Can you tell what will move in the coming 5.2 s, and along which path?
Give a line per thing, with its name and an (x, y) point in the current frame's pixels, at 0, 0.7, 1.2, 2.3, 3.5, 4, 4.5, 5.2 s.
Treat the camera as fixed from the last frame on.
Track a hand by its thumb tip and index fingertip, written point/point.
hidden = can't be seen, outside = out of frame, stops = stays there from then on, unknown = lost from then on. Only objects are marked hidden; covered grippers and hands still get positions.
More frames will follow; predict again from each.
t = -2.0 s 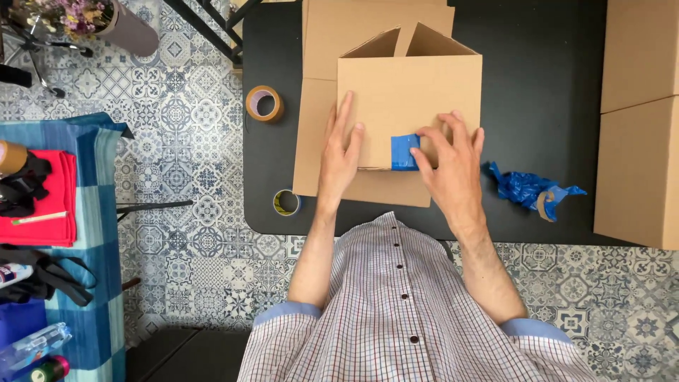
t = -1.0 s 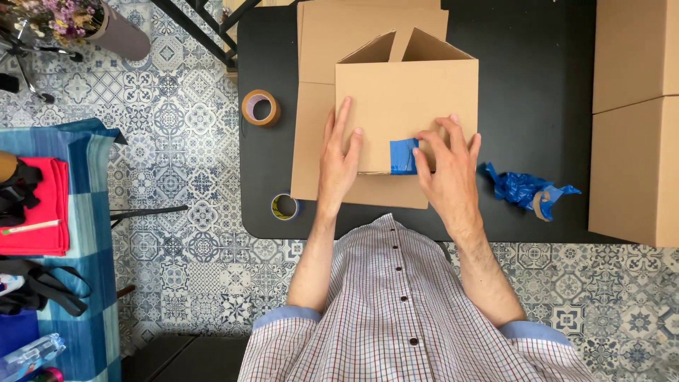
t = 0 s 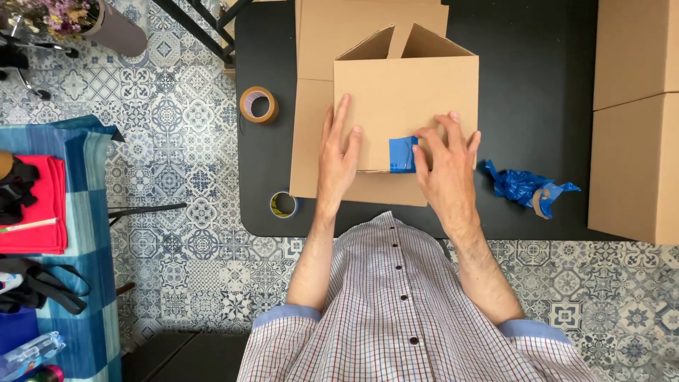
strip of blue tape: (402, 155) (402, 155) (402, 155) (402, 155) (403, 156) (403, 157) (405, 172) (409, 193)
left hand: (359, 129)/(348, 94) (358, 129)/(348, 94) (359, 129)/(348, 94) (358, 130)/(348, 96) (361, 131)/(350, 96) (360, 129)/(349, 94) (357, 128)/(347, 94) (394, 177)/(386, 155)
right hand: (414, 148)/(417, 138) (416, 148)/(417, 138) (416, 149)/(421, 136) (414, 147)/(417, 139) (418, 141)/(418, 142) (415, 152)/(416, 156) (422, 174)/(423, 178) (418, 196)/(420, 207)

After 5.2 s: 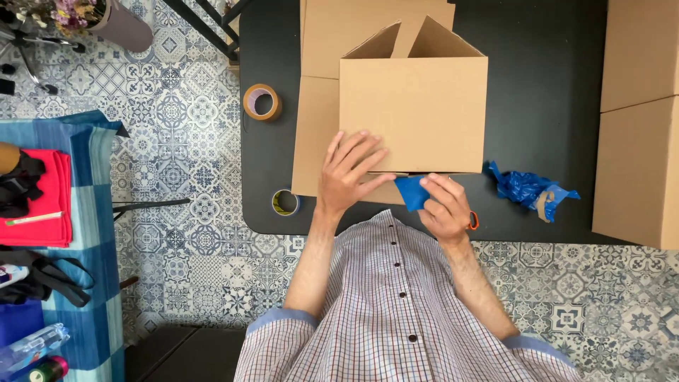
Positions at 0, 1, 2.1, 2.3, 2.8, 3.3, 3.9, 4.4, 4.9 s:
small brown cardboard box: (413, 103) (412, 98) (391, 125) (395, 126) (394, 126) (390, 122) (385, 120) stops
strip of blue tape: (412, 191) (415, 188) (387, 119) (391, 122) (388, 133) (385, 157) (391, 187) (377, 183) (376, 210)
left hand: (396, 175)/(389, 152) (389, 166)/(378, 145) (363, 98)/(331, 75) (367, 107)/(354, 85) (365, 108)/(352, 88) (365, 105)/(350, 86) (361, 104)/(348, 85) (384, 116)/(352, 86) (391, 122)/(363, 87)
right hand: (420, 194)/(422, 205) (431, 198)/(420, 201) (418, 93)/(418, 87) (411, 96)/(410, 93) (403, 120)/(399, 115) (395, 186)/(393, 182) (409, 215)/(452, 225) (379, 169)/(381, 164) (376, 232)/(377, 226)

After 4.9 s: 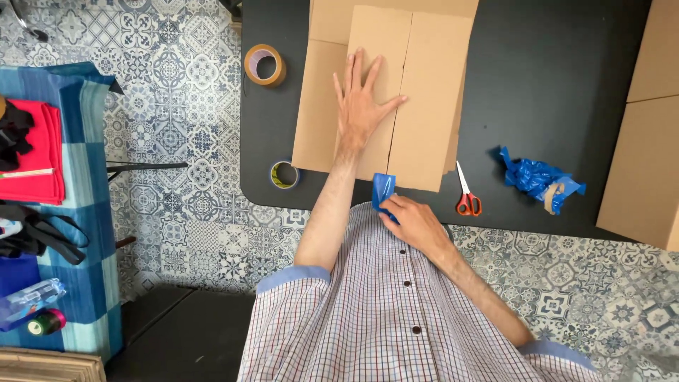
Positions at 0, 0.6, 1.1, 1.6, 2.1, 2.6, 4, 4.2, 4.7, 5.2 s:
small brown cardboard box: (400, 98) (406, 91) (409, 97) (409, 97) (409, 97) (409, 97) (410, 100) (409, 99) (419, 100) (421, 100)
strip of blue tape: (383, 193) (413, 202) (519, 175) (496, 175) (502, 183) hidden hidden hidden hidden hidden
crumpled wad of blue tape: (540, 180) (540, 180) (548, 179) (538, 187) (544, 175) (558, 171) (559, 178) stops
left hand: (407, 98)/(379, 56) (407, 95)/(381, 55) (404, 96)/(382, 56) (410, 95)/(386, 55) (412, 94)/(389, 54) (413, 93)/(390, 55) (383, 85)/(380, 55) (384, 86)/(380, 55) (420, 109)/(380, 56) (392, 102)/(357, 54)
right hand: (381, 216)/(382, 210) (428, 223)/(422, 220) (529, 189)/(528, 183) (501, 191)/(503, 191) (522, 191)/(522, 186) (540, 195)/(543, 189) (399, 145)/(426, 107) (425, 148)/(452, 105) (476, 152)/(488, 117) (473, 151)/(485, 119)

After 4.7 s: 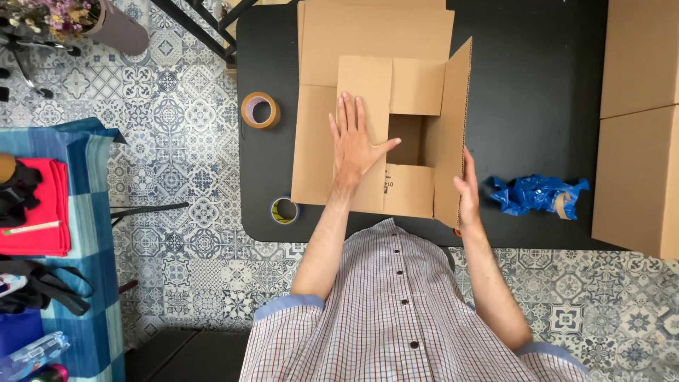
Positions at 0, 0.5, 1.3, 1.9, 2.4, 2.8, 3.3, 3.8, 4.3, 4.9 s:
small brown cardboard box: (398, 136) (400, 136) (397, 137) (394, 135) (396, 134) (396, 127) (400, 125) (397, 130) (407, 133) (388, 126)
left hand: (401, 142)/(360, 98) (374, 138)/(339, 98) (407, 189)/(410, 165) (381, 173)/(369, 159) (384, 174)/(368, 161) (384, 174)/(369, 164) (382, 182)/(375, 167) (373, 225)/(372, 220) (432, 239)/(415, 211) (453, 209)/(442, 185)
right hand: (456, 179)/(464, 146) (453, 178)/(461, 147) (456, 179)/(474, 151) (398, 144)/(415, 119) (403, 93)/(436, 58) (390, 115)/(400, 87) (395, 203)/(400, 170) (404, 228)/(395, 223) (473, 201)/(465, 181) (450, 191)/(448, 168)

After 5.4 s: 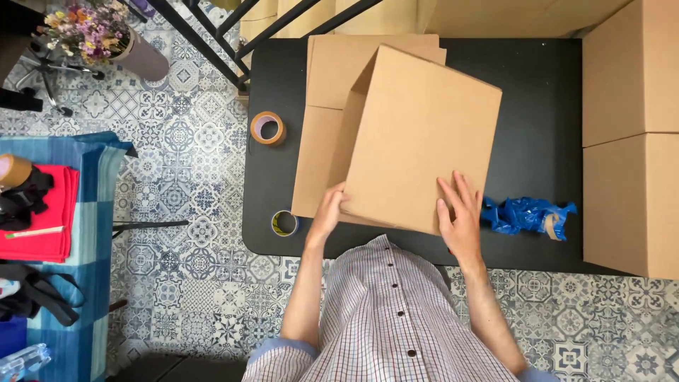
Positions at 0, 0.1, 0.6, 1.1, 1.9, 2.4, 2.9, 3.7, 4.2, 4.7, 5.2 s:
small brown cardboard box: (416, 140) (413, 149) (395, 148) (396, 140) (393, 132) (388, 130) (401, 132) (389, 133) (393, 128) stops
left hand: (354, 191)/(355, 178) (335, 196)/(338, 187) (333, 193)/(322, 190) (323, 186)/(322, 188) (327, 183)/(328, 183) (380, 191)/(361, 155) (396, 199)/(350, 153) (311, 187)/(309, 176) (378, 179)/(385, 162) (377, 148)/(376, 111) (372, 148)/(374, 126)
right hand: (440, 202)/(438, 180) (438, 208)/(439, 184) (430, 196)/(461, 171) (474, 202)/(475, 199) (375, 222)/(383, 196) (369, 220)/(378, 194) (437, 204)/(466, 170) (392, 197)/(396, 175) (398, 179)/(393, 161) (397, 117)/(407, 98) (407, 69)/(421, 36)

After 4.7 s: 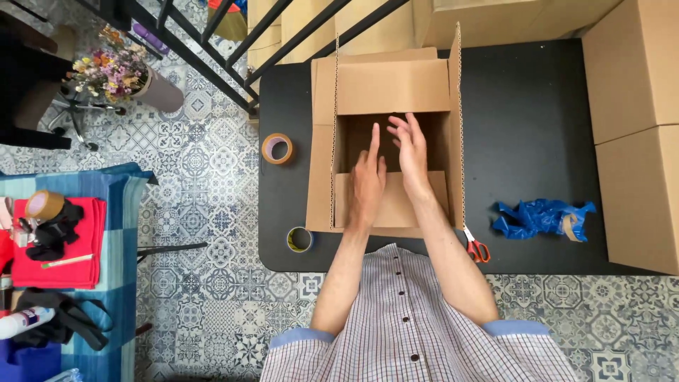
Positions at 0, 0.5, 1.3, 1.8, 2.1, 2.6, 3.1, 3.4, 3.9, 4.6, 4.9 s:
small brown cardboard box: (396, 140) (398, 136) (401, 125) (398, 124) (398, 128) (401, 126) (406, 134) (412, 129) (419, 132) (442, 148) (450, 155)
left hand: (382, 160)/(379, 126) (378, 161)/(378, 139) (380, 162)/(383, 152) (383, 159)/(387, 154) (388, 157)/(388, 153) (391, 199)/(397, 192) (400, 259)/(400, 253) (385, 245)/(391, 234) (371, 242)/(343, 201) (389, 258)/(388, 244) (403, 268)/(403, 257)
right hand: (400, 130)/(409, 111) (406, 83)/(417, 51) (390, 63)/(415, 31) (390, 153)/(401, 141) (402, 198)/(401, 167) (412, 214)/(409, 192) (416, 241)/(413, 240) (440, 250)/(445, 240) (499, 189)/(483, 159) (499, 145)/(485, 118) (486, 139)/(486, 115)

